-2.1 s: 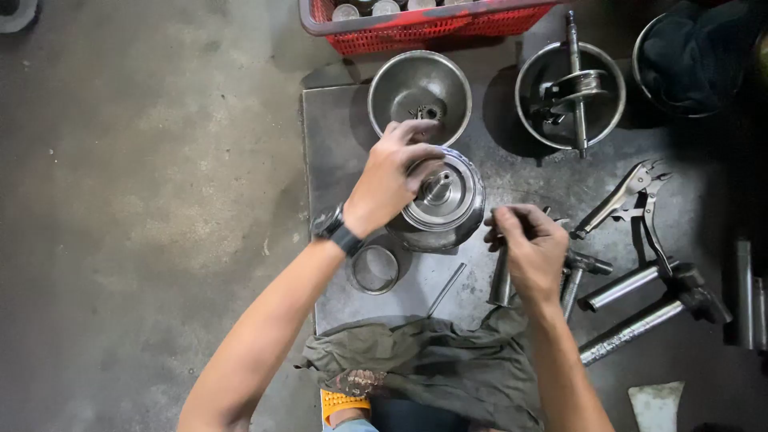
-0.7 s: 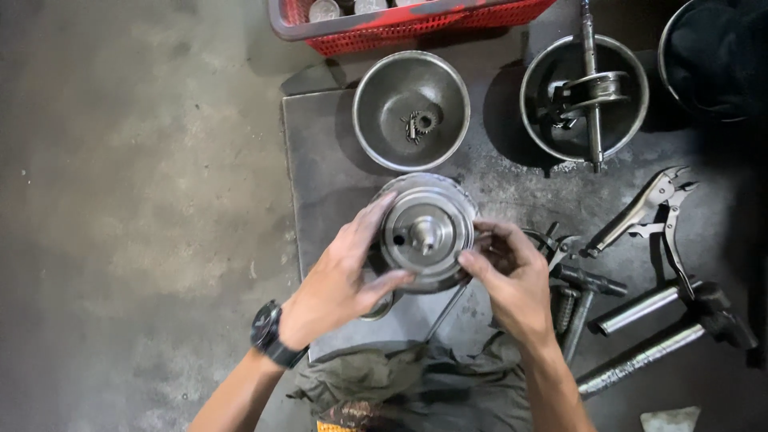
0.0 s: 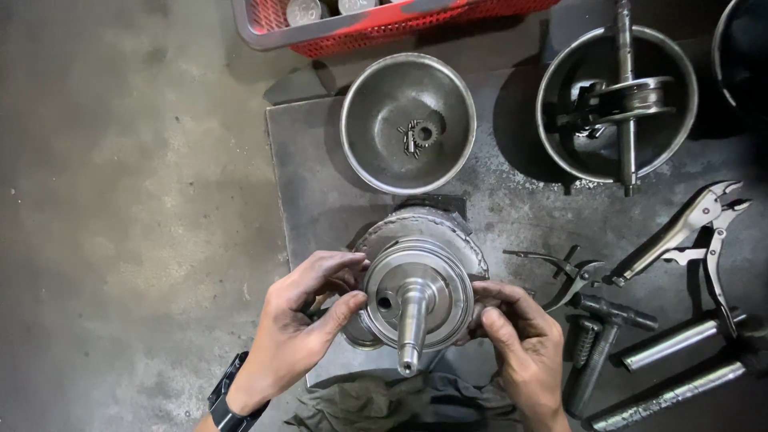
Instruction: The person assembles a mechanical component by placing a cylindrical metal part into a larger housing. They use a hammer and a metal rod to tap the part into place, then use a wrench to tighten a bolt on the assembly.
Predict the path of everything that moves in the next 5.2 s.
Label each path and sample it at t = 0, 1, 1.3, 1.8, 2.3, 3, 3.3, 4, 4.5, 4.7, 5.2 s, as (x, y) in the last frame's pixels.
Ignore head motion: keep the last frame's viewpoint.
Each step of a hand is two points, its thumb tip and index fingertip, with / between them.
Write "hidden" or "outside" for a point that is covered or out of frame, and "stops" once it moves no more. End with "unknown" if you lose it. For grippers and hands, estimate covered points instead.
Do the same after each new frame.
steel locking pliers: (696, 234) (696, 234) (696, 234) (696, 234) (696, 234) (696, 234) (696, 234) (684, 246) (765, 253) (736, 407) (534, 415)
round steel ring plate: (416, 295) (415, 289) (410, 295) (412, 297) (414, 297) (404, 302) (406, 300) (417, 327) stops
left hand: (364, 299)/(364, 258) (379, 313)/(375, 263) (377, 320)/(368, 264) (357, 301)/(366, 265) (357, 302)/(363, 261) (389, 348)/(369, 254) (391, 346)/(368, 252) (358, 400)/(358, 391) outside outside outside/(472, 426)
right hand: (487, 310)/(477, 287) (471, 308)/(484, 261) (488, 293)/(483, 263) (482, 307)/(485, 277) (486, 294)/(485, 264) (456, 314)/(479, 259) (458, 307)/(479, 256) (683, 271)/(678, 273) (738, 282)/outside (674, 426)/(679, 426) outside/(533, 413)

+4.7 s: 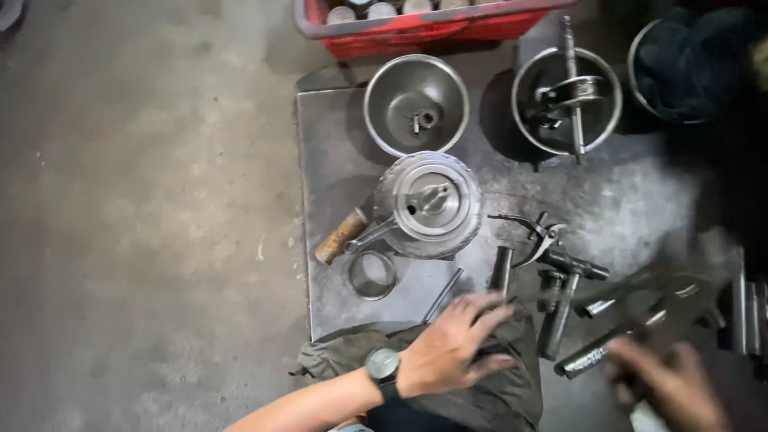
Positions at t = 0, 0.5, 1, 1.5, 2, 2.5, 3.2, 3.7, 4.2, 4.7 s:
steel locking pliers: (670, 322) (516, 323) (480, 302) (468, 297) (463, 306) (470, 312) stops
left hand: (516, 361)/(509, 306) (462, 352)/(471, 327) (466, 335)/(469, 330) (472, 368)/(475, 350) (496, 379)/(486, 348) (498, 374)/(466, 300) (503, 374)/(477, 307) (498, 373)/(473, 307) (498, 372)/(472, 312) (498, 371)/(475, 305)
right hand: (627, 346)/(632, 350) (520, 392)/(517, 343) (476, 367)/(473, 309) (454, 334)/(467, 299) (491, 338)/(479, 299) (490, 400)/(484, 400) (486, 405)/(484, 385) (481, 401)/(482, 372) (482, 410)/(486, 374) (499, 400)/(497, 382)

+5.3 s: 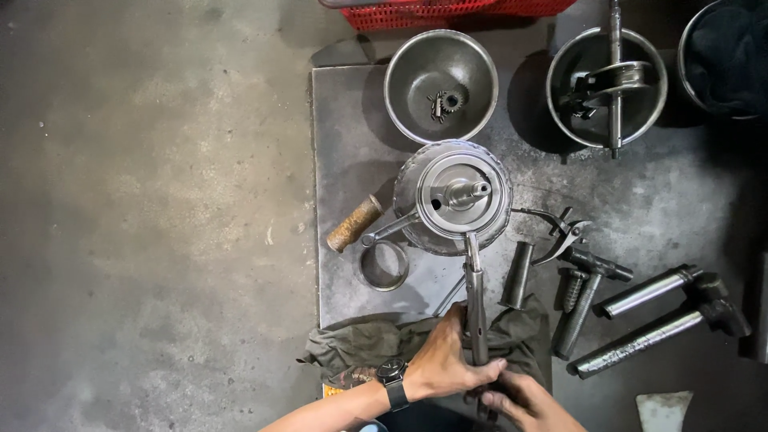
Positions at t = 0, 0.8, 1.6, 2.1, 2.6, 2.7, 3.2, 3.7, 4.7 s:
steel locking pliers: (476, 306) (478, 303) (489, 288) (578, 252) (564, 251) (564, 252) (558, 257) (557, 257) (553, 253)
left hand: (500, 367)/(478, 311) (508, 360)/(487, 305) (457, 408)/(444, 361) (455, 227)/(448, 121) (440, 223)/(443, 130) (433, 221)/(430, 143) (401, 218)/(416, 204) (438, 219)/(425, 175) (466, 225)/(461, 149)
right hand: (486, 399)/(480, 377) (483, 391)/(490, 382) (471, 327)/(470, 303) (571, 307)/(551, 270) (555, 297)/(541, 266) (554, 297)/(540, 262) (547, 300)/(538, 269) (546, 300)/(536, 267) (545, 295)/(539, 274)

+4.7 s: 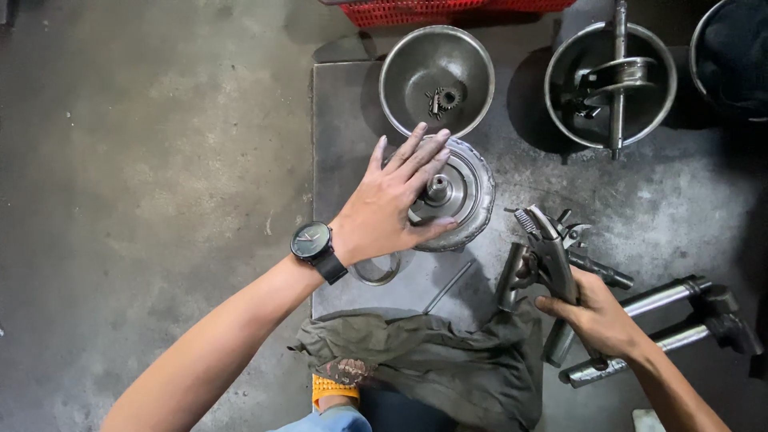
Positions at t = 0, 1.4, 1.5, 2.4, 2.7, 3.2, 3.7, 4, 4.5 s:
steel locking pliers: (552, 260) (553, 279) (552, 279) (540, 287) (514, 288) (498, 291) (480, 297) (474, 297) (474, 299)
round steel ring plate: (437, 190) (434, 197) (434, 197) (435, 198) (433, 199) (428, 203) stops
left hand: (452, 228)/(448, 151) (387, 238)/(426, 223) (390, 236)/(428, 221) (431, 232)/(437, 152) (431, 237)/(435, 153) stops
right hand: (540, 304)/(536, 282) (540, 320)/(546, 310) (538, 320)/(539, 307) (528, 330)/(527, 306) (507, 333)/(512, 312) (488, 334)/(493, 310) (461, 330)/(474, 311) (445, 321)/(470, 325) (446, 324)/(466, 328)

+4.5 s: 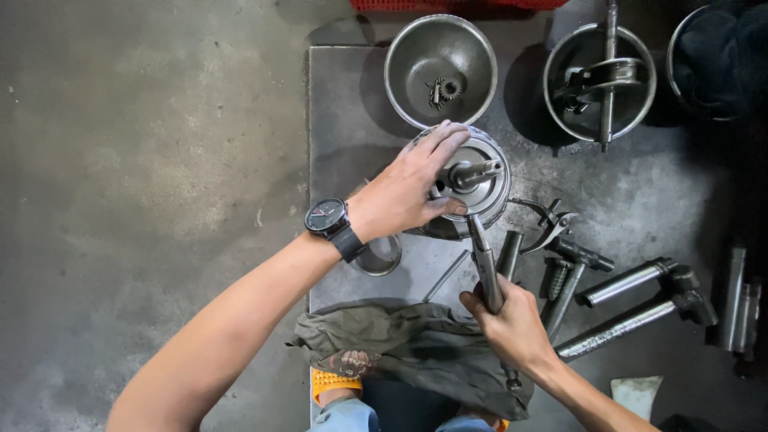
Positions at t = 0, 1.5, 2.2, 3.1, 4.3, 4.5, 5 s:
steel locking pliers: (487, 274) (515, 292) stops
T-shaped steel hammer: (576, 271) (576, 271) (587, 265) (698, 238) (639, 202) (664, 188) (635, 197)
thin metal rod: (445, 276) (699, 259) (395, 142) (454, 161) (465, 171) (457, 153) (468, 152)
round steel ring plate: (462, 176) (488, 172) stops
left hand: (462, 214)/(468, 132) (724, 314)/(749, 246) (424, 156)/(431, 130) (461, 170)/(457, 145) (458, 185)/(468, 161) (454, 158)/(462, 137) (465, 161)/(476, 132)
right hand: (465, 298)/(483, 302) outside (581, 267)/(594, 282) (684, 284)/(684, 282) (592, 245)/(606, 195) (633, 241)/(663, 181) (602, 239)/(617, 205)

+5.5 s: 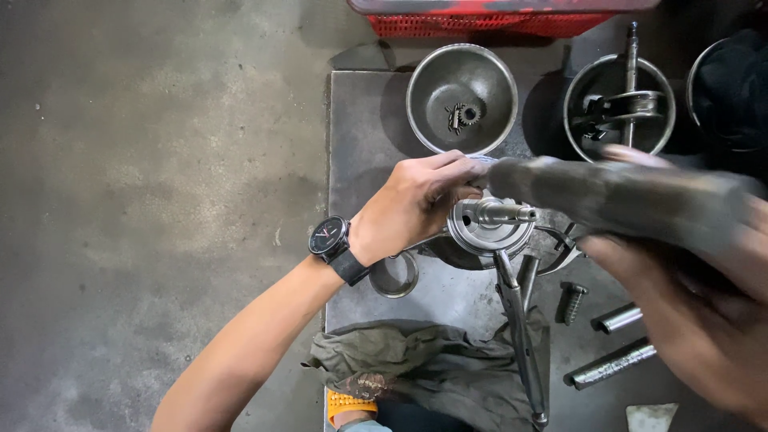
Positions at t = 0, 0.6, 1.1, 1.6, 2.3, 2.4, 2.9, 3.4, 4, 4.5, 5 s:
T-shaped steel hammer: (624, 204) (647, 174) (728, 208) (570, 136) (548, 143) (542, 151) (548, 155) (631, 171) (668, 209) (679, 235) (659, 180)
thin metal rod: (473, 175) (478, 171) (384, 187) (432, 208) (434, 205) (435, 207) (439, 204) (420, 154) (515, 168) (512, 165) (509, 172)
left hand: (463, 198)/(490, 169) (469, 196)/(486, 174) (395, 210)/(399, 201) (452, 223)/(441, 223) (455, 221)/(447, 225) (456, 222)/(449, 225) (458, 217)/(448, 222) (426, 167)/(442, 149) (502, 189)/(516, 158) (501, 187)/(512, 155) (493, 203)/(526, 170)
right hand: (594, 248)/(612, 187) (608, 223)/(615, 172) (716, 266)/(711, 252) (573, 158)/(561, 158) (547, 169)/(544, 160) (550, 173)/(541, 160) (553, 179)/(546, 167) (622, 196)/(612, 194) (669, 216)/(648, 232) (698, 271)/(663, 259) (619, 219)/(644, 149)

